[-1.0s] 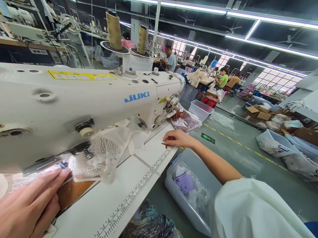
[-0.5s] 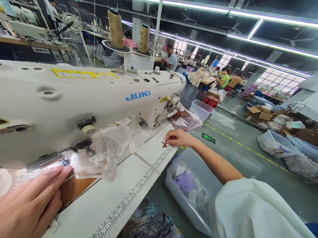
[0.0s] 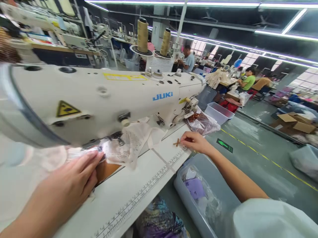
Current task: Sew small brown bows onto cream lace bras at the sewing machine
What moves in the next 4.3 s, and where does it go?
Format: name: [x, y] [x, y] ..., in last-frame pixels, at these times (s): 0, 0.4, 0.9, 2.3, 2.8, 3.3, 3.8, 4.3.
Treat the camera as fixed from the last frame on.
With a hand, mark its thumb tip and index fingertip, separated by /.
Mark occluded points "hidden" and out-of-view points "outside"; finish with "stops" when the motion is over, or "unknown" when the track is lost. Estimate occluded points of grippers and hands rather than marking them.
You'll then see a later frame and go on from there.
left hand: [92, 175]/[106, 157] [88, 175]/[100, 162] [88, 175]/[97, 158] stops
right hand: [180, 142]/[181, 144] [93, 175]/[96, 178] [108, 151]/[105, 154] [103, 146]/[101, 148] unknown

